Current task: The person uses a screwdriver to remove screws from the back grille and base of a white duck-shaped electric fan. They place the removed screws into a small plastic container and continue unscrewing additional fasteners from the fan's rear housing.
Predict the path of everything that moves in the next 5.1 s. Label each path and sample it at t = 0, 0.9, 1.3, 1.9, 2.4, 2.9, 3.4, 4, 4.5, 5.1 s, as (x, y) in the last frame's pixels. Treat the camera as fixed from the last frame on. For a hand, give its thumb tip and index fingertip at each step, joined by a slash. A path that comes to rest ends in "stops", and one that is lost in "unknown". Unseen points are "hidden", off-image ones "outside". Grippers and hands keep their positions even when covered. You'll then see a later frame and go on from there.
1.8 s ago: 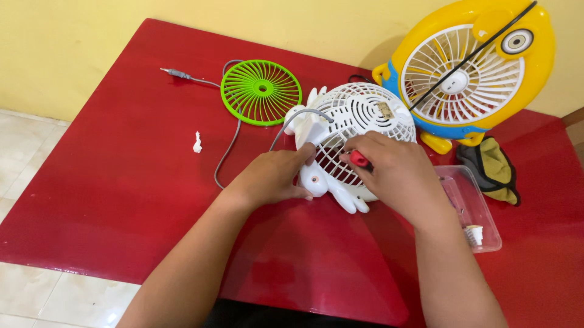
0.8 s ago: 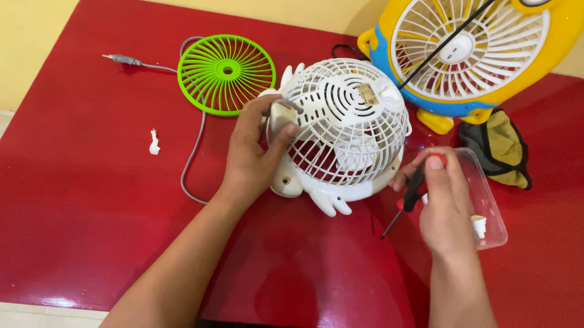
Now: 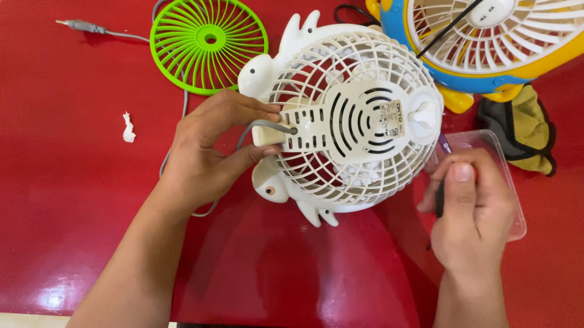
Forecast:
white duck-shaped electric fan: (345, 120) (333, 136) (329, 147) (323, 154) (304, 165) (303, 165) (306, 167) (305, 161) (313, 161) (324, 161)
red and black screwdriver: (441, 202) (411, 216) (385, 234) (354, 245) (331, 254) (338, 264) (346, 247) (339, 244) (349, 247) (355, 226)
left hand: (277, 152)/(271, 119) (272, 141)/(261, 108) (264, 138)/(247, 113) (313, 197)/(334, 171) (309, 204)/(324, 178) (307, 204)/(323, 178) (306, 204)/(326, 178) (306, 206)/(326, 178) (307, 204)/(327, 177) (312, 201)/(331, 174)
right hand: (462, 165)/(439, 178) (423, 237)/(449, 200) (375, 245)/(412, 194) (344, 222)/(391, 228) (327, 243)/(352, 231) (355, 284)/(333, 266) (338, 239)/(379, 231) (328, 257)/(344, 234) (370, 268)/(342, 235) (372, 222)/(395, 175)

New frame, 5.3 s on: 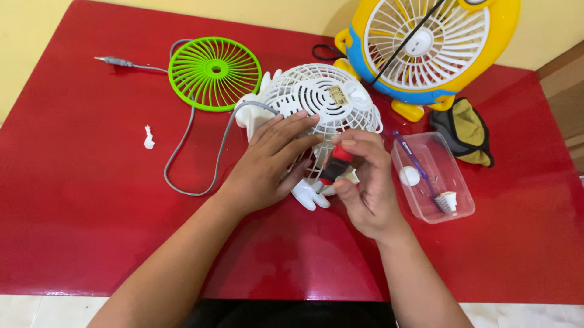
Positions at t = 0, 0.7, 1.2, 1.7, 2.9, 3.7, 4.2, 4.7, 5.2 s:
white duck-shaped electric fan: (318, 128) (319, 126) (315, 124) (313, 120) (309, 122) (307, 122) (307, 122) (307, 117) (305, 115)
red and black screwdriver: (332, 169) (337, 164) (334, 162) (333, 160) (339, 159) (344, 158) (336, 163) (341, 154) (337, 153)
left hand: (309, 166)/(319, 139) (313, 192)/(323, 134) (301, 207)/(326, 130) (299, 204)/(325, 130) (304, 206)/(323, 132) (301, 171)/(313, 138) (302, 167)/(312, 138) (305, 159)/(303, 123) (302, 157)/(296, 114)
right hand: (338, 182)/(351, 149) (348, 166)/(366, 126) (346, 165)/(373, 128) (335, 166)/(373, 124) (331, 162)/(368, 127) (327, 159)/(374, 126) (331, 168)/(365, 128) (338, 160)/(374, 128) (329, 164)/(370, 124)

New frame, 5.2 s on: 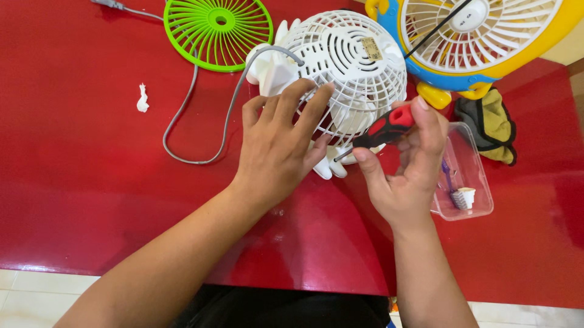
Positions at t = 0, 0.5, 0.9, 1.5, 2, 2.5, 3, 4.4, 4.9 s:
white duck-shaped electric fan: (338, 87) (336, 89) (336, 88) (339, 92) (337, 94) (329, 101) (320, 103) stops
red and black screwdriver: (372, 137) (375, 140) (404, 148) (398, 159) (393, 148) (360, 152) (352, 156) (348, 170) (349, 161)
left hand: (325, 137)/(329, 85) (320, 141)/(329, 89) (313, 135)/(325, 86) (323, 143)/(332, 99) (320, 146)/(330, 105) (316, 152)/(328, 111) (314, 153)/(323, 111) (314, 155)/(320, 115) (312, 156)/(319, 114)
right hand: (359, 148)/(422, 105) (372, 149)/(437, 120) (398, 148)/(474, 125) (395, 133)/(433, 107) (390, 143)/(452, 129) (356, 152)/(384, 128) (361, 167)/(351, 146) (362, 188)/(332, 167) (338, 164)/(356, 146)

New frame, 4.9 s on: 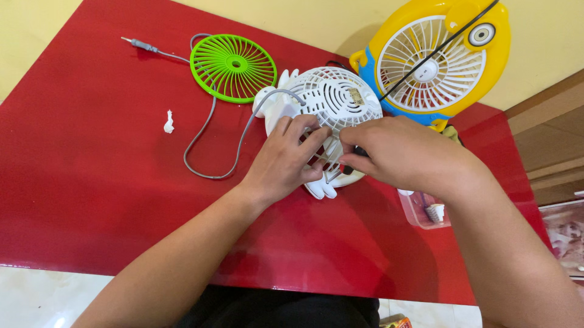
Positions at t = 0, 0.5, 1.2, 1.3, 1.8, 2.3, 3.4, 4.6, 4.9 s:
white duck-shaped electric fan: (324, 127) (324, 128) (323, 128) (324, 128) (322, 127) (324, 128) (324, 127) (340, 119) (340, 119)
red and black screwdriver: (350, 164) (351, 166) (350, 161) (351, 158) (349, 160) (350, 161) (364, 156) (385, 217) (386, 216)
left hand: (317, 165)/(325, 132) (319, 165)/(326, 132) (320, 164)/(325, 131) (320, 165)/(325, 132) (319, 165)/(325, 131) (320, 165)/(327, 132) (320, 164)/(326, 129) (330, 192)/(335, 189) (332, 194)/(337, 190)
right hand: (343, 165)/(354, 153) (362, 182)/(336, 171) (362, 153)/(373, 142) (352, 164)/(342, 144) (342, 183)/(332, 162) (347, 155)/(359, 139) (383, 166)/(371, 155) (396, 222)/(405, 218) (397, 221)/(406, 216)

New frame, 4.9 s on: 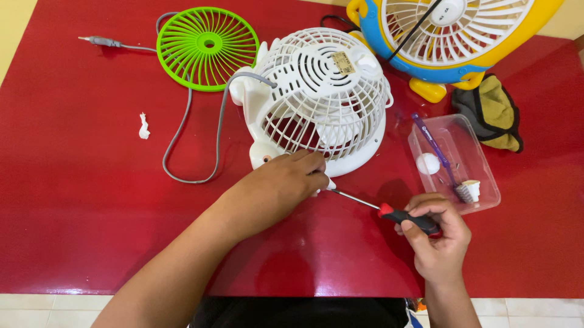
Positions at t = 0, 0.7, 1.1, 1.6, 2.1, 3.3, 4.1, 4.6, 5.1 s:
white duck-shaped electric fan: (317, 104) (314, 103) (314, 104) (318, 101) (316, 118) (315, 116) stops
red and black screwdriver: (390, 213) (382, 209) (379, 208) (373, 203) (342, 214) (342, 210) (362, 201) (316, 183) (315, 200)
left hand: (314, 196)/(320, 191) (314, 194)/(323, 186) (314, 195)/(321, 188) (305, 193)/(315, 185) (298, 207)/(297, 188) (297, 242)/(302, 218) (303, 238)/(306, 201) (297, 238)/(304, 205) (304, 246)/(304, 209)
right hand: (404, 219)/(415, 213) (397, 213)/(406, 209) (396, 212)/(404, 207) (384, 208)/(390, 200) (346, 227)/(343, 210) (348, 221)/(345, 207) (351, 226)/(367, 200) (307, 197)/(328, 184) (312, 203)/(323, 193)

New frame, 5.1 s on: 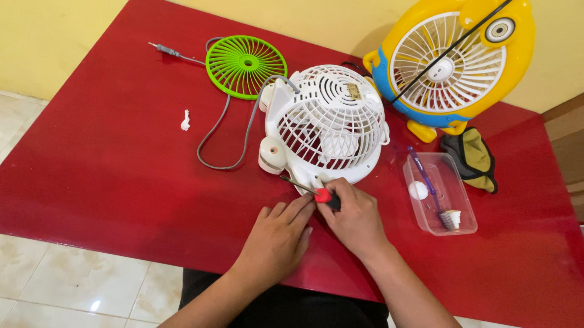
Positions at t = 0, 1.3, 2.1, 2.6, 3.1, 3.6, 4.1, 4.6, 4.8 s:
red and black screwdriver: (322, 195) (346, 185) (349, 152) (340, 147) (338, 149) (333, 141) stops
left hand: (308, 234)/(312, 201) (307, 209)/(316, 193) (306, 204)/(319, 192) stops
right hand: (319, 198)/(330, 189) (340, 195)/(355, 184) (353, 152)/(360, 123) (342, 148)/(349, 119) (339, 152)/(346, 122) (344, 132)/(354, 93) (337, 134)/(339, 100) (334, 134)/(341, 94) (335, 132)/(344, 92)

